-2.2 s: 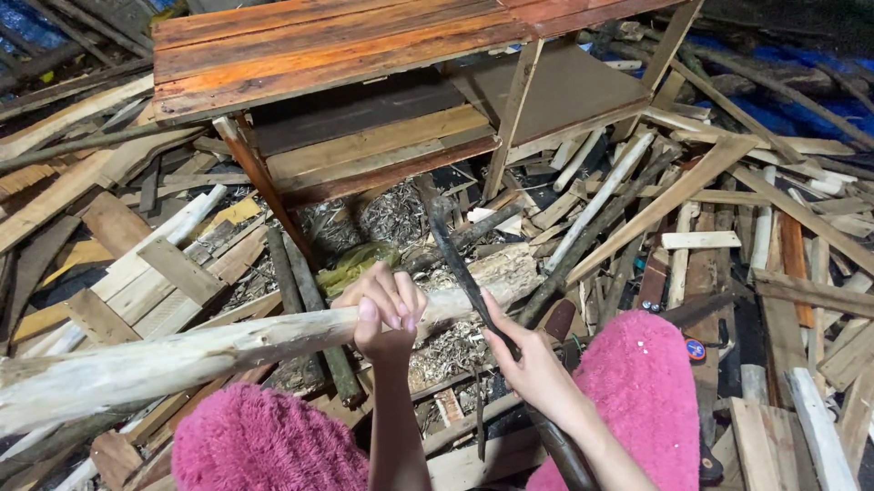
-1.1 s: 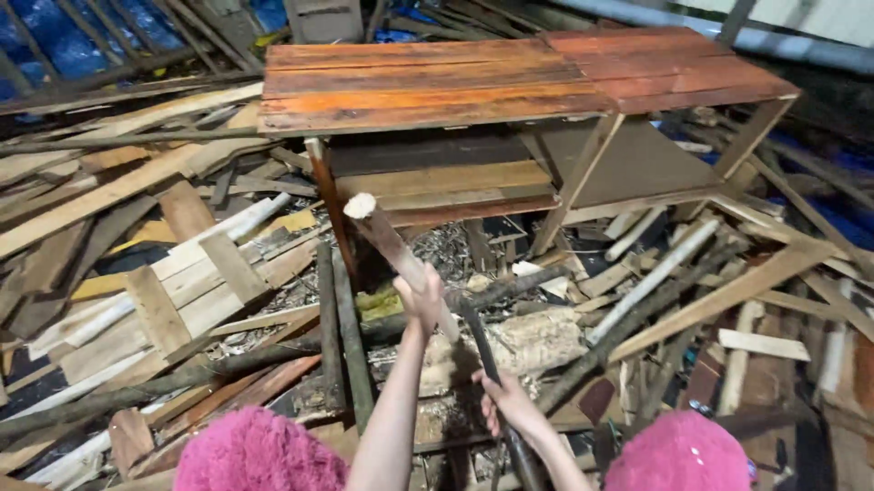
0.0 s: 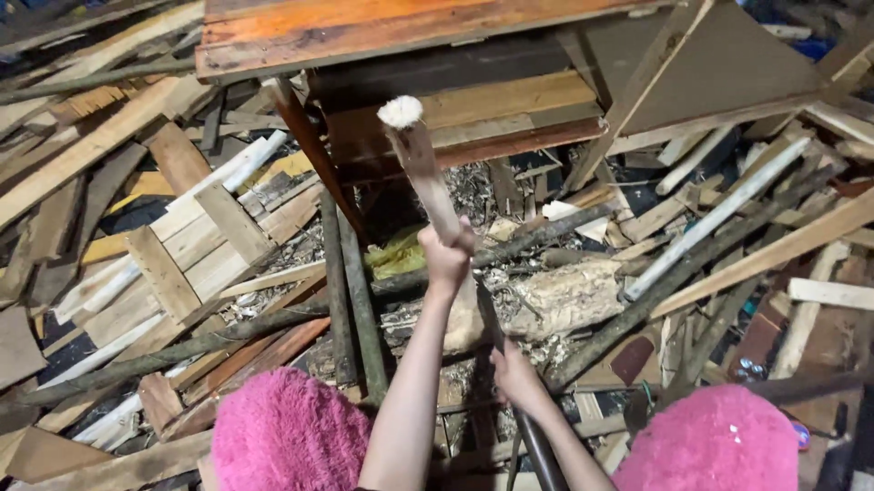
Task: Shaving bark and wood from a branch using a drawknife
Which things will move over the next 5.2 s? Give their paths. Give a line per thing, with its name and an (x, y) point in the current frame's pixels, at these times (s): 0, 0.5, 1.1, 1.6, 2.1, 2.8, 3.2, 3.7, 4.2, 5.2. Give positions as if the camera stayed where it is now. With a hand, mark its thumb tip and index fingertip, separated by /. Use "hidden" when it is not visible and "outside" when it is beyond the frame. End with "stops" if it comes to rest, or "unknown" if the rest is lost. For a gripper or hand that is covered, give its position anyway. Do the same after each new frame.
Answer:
pale peeled branch: (440, 211) (442, 223) (421, 229) (439, 287) (550, 316) (462, 283) (444, 297) (440, 282) (456, 321) (450, 295)
long-handled curved billhook knife: (505, 368) (500, 363) (517, 365) (557, 387) (557, 387) (571, 364) (556, 360) (527, 368) (514, 379) (507, 371)
left hand: (467, 221)/(471, 231) (463, 228)/(462, 245) (454, 227)/(459, 248) (406, 220)/(416, 234) (492, 243)/(520, 216) (446, 196)/(464, 156) (428, 182)/(425, 202) (455, 253)/(395, 200) (437, 276)/(331, 233) (410, 261)/(390, 269)
right hand: (495, 357)/(490, 349) (494, 349)/(487, 357) (508, 344)/(500, 352) (525, 351)/(569, 304) (504, 320)/(507, 293) (559, 339)/(564, 357) (549, 353)/(542, 350) (522, 382)/(512, 357) (519, 400)/(511, 353) (505, 386)/(496, 359)

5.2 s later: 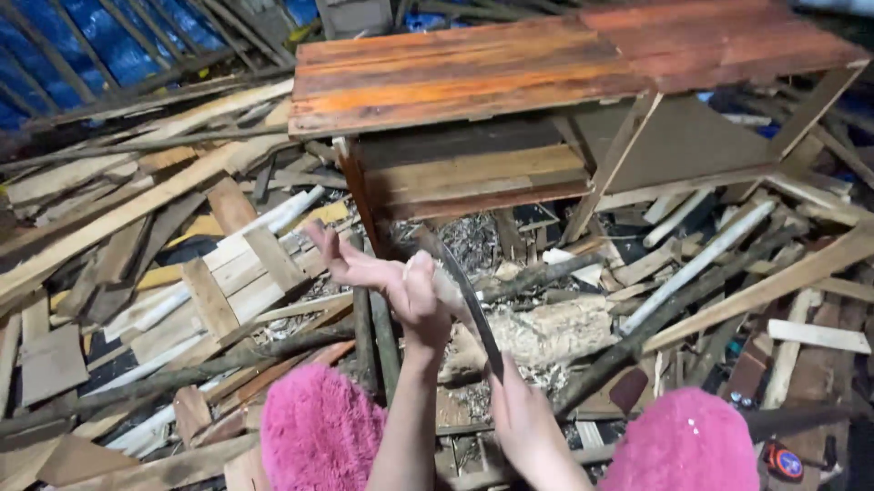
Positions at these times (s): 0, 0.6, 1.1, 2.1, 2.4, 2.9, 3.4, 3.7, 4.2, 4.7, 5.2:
pale peeled branch: (448, 293) (444, 294) (447, 294) (463, 305) (458, 300) (459, 296) (461, 307) (462, 302) (474, 313) (468, 296) (473, 305)
long-handled curved billhook knife: (498, 375) (497, 369) (499, 376) (508, 388) (507, 384) (508, 374) (513, 400) (507, 388) (511, 408) (519, 396) (519, 399)
left hand: (418, 266)/(403, 271) (420, 267)/(326, 221) (421, 268)/(350, 222) (438, 283)/(379, 241) (434, 276)/(379, 229) (428, 274)/(373, 225) (431, 279)/(381, 240) (435, 280)/(377, 239) (453, 284)/(401, 234) (443, 279)/(393, 254) (448, 288)/(397, 254)
right hand: (498, 394)/(490, 370) (495, 376)/(484, 362) (503, 391)/(492, 370) (512, 411)/(501, 368) (504, 398)/(494, 385) (516, 399)/(502, 357) (518, 416)/(503, 377) (508, 404)/(496, 385) (514, 424)/(502, 395) (517, 415)/(507, 394) (514, 424)/(504, 409)

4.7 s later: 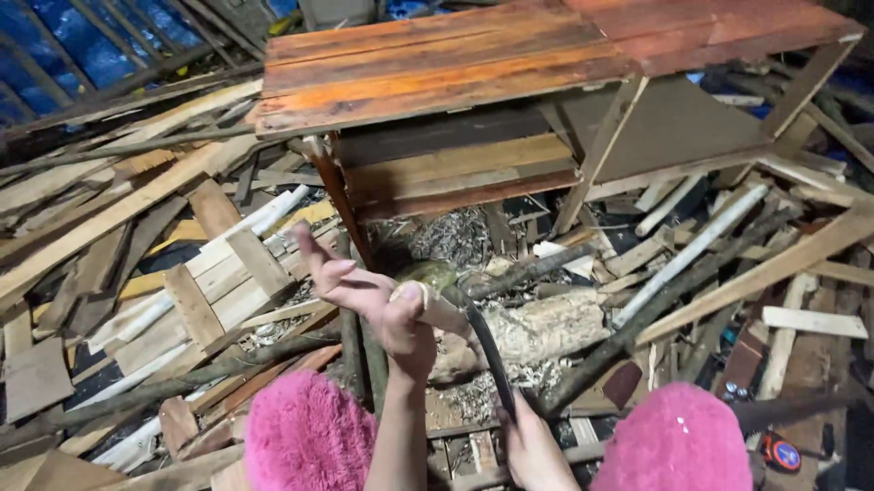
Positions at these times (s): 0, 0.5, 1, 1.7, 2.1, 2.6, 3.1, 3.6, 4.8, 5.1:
pale peeled branch: (441, 311) (447, 320) (446, 321) (421, 312) (426, 317) (445, 322) (434, 312) (417, 308) (428, 310) (418, 299)
long-handled curved billhook knife: (507, 401) (508, 403) (513, 375) (494, 389) (494, 389) (505, 391) (511, 391) (519, 388) (485, 392) (477, 372)
left hand: (414, 293)/(360, 269) (419, 303)/(365, 268) (416, 304)/(360, 270) (397, 295)/(350, 267) (403, 305)/(351, 261) (419, 303)/(366, 259) (414, 264)/(411, 244) (424, 277)/(421, 289) (400, 301)/(374, 298) (395, 287)/(371, 280)
right hand: (505, 421)/(495, 399) (504, 428)/(493, 412) (506, 387)/(497, 381) (494, 407)/(488, 417) (495, 407)/(488, 410) (506, 412)/(494, 403) (503, 392)/(495, 401) (507, 391)/(489, 400) (487, 408)/(476, 405) (485, 409)/(475, 367)

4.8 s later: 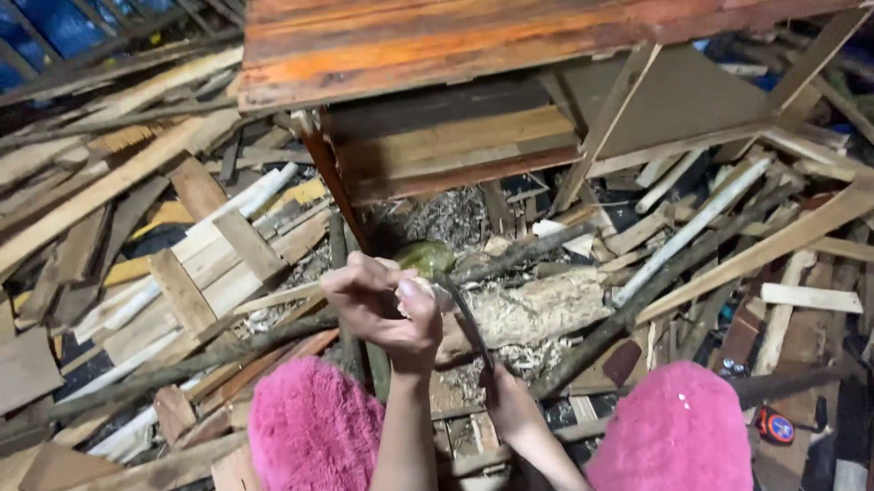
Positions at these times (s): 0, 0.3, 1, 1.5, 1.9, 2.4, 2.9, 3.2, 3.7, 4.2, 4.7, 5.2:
pale peeled branch: (437, 296) (426, 284) (437, 277) (425, 268) (414, 236) (383, 212) (366, 194) (360, 191) (349, 186) (354, 242) (400, 264) (475, 280)
long-handled curved billhook knife: (489, 371) (485, 345) (463, 341) (466, 325) (464, 317) (435, 314) (421, 301) (390, 313) (407, 311) (471, 366) (472, 447) (472, 447)
left hand: (406, 286)/(379, 285) (401, 272)/(375, 266) (406, 190)/(420, 194) (396, 199)/(410, 203) (373, 178)/(383, 179) (368, 168)/(361, 151) (367, 168)/(346, 153) (364, 174)/(338, 160) (360, 171)/(338, 160) (320, 208)/(335, 203) (263, 215)/(297, 194) (468, 255)/(477, 256)
right hand: (491, 387)/(479, 384) (490, 388)/(478, 346) (476, 334)/(468, 340) (477, 339)/(464, 326) (467, 336)/(459, 313) (456, 336)/(453, 311) (443, 316)/(444, 314) (449, 313)/(443, 313) (453, 334)/(450, 305) (480, 347)/(484, 342) (554, 349)/(542, 313) (529, 365)/(541, 328)

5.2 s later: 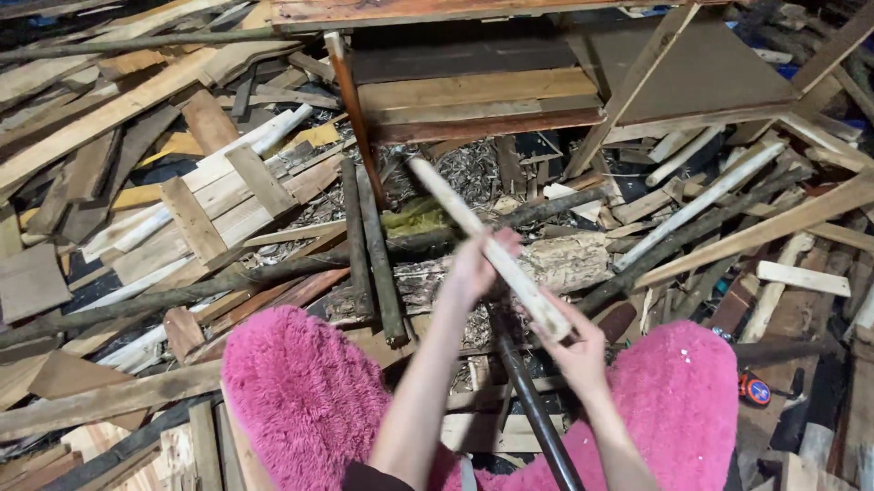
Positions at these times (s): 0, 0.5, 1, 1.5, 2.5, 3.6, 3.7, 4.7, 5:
pale peeled branch: (485, 245) (505, 240) (371, 232) (379, 196) (416, 163) (373, 199) (378, 198) (344, 193) (378, 189)
long-handled curved billhook knife: (512, 357) (512, 357) (494, 335) (493, 301) (505, 323) (518, 331) (552, 321) (533, 302) (490, 320)
left hand: (479, 222)/(488, 224) (508, 231)/(512, 237) (443, 232)/(422, 238) (432, 226)/(436, 240) (448, 216)/(424, 197) (438, 214)/(432, 226) (425, 212)/(415, 203) (404, 215)/(365, 223) (430, 211)/(396, 211)
right hand: (531, 330)/(546, 296) (526, 328)/(521, 305) (488, 343)/(495, 328) (489, 354)/(488, 341) (494, 369)/(504, 349) (491, 351)/(501, 339) (520, 341)/(527, 332) (501, 341)/(508, 292) (477, 363)/(478, 340)

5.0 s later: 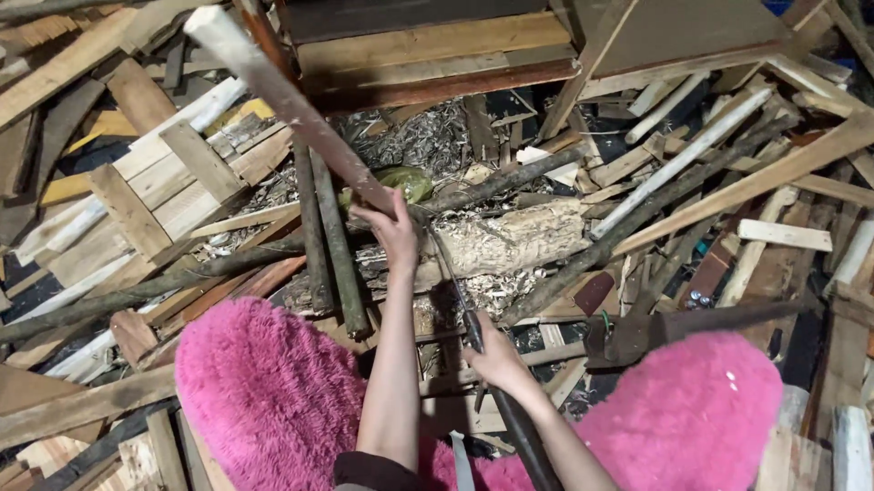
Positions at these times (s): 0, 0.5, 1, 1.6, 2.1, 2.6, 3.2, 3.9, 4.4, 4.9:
pale peeled branch: (348, 166) (353, 176) (365, 164) (310, 190) (337, 159) (333, 157) (362, 172) (360, 177) (368, 183) (405, 160)
long-handled curved billhook knife: (478, 341) (472, 323) (475, 326) (483, 319) (479, 315) (477, 316) (478, 332) (483, 320) (486, 322) (491, 325)
left hand: (409, 189)/(372, 190) (413, 201)/(400, 200) (419, 198)/(408, 196) (374, 195)/(349, 215) (411, 203)/(389, 209) (407, 202)/(384, 205) (411, 228)/(412, 210) (423, 245)/(421, 222) (424, 234)/(422, 223) (449, 227)/(440, 203)
right hand: (467, 350)/(468, 325) (458, 329)/(465, 317) (465, 331)/(468, 323) (469, 329)/(472, 319) (463, 327)/(470, 311) (461, 326)/(467, 320) (468, 339)/(468, 335) (472, 331)/(472, 328) (469, 328)/(469, 280) (477, 338)/(475, 293)

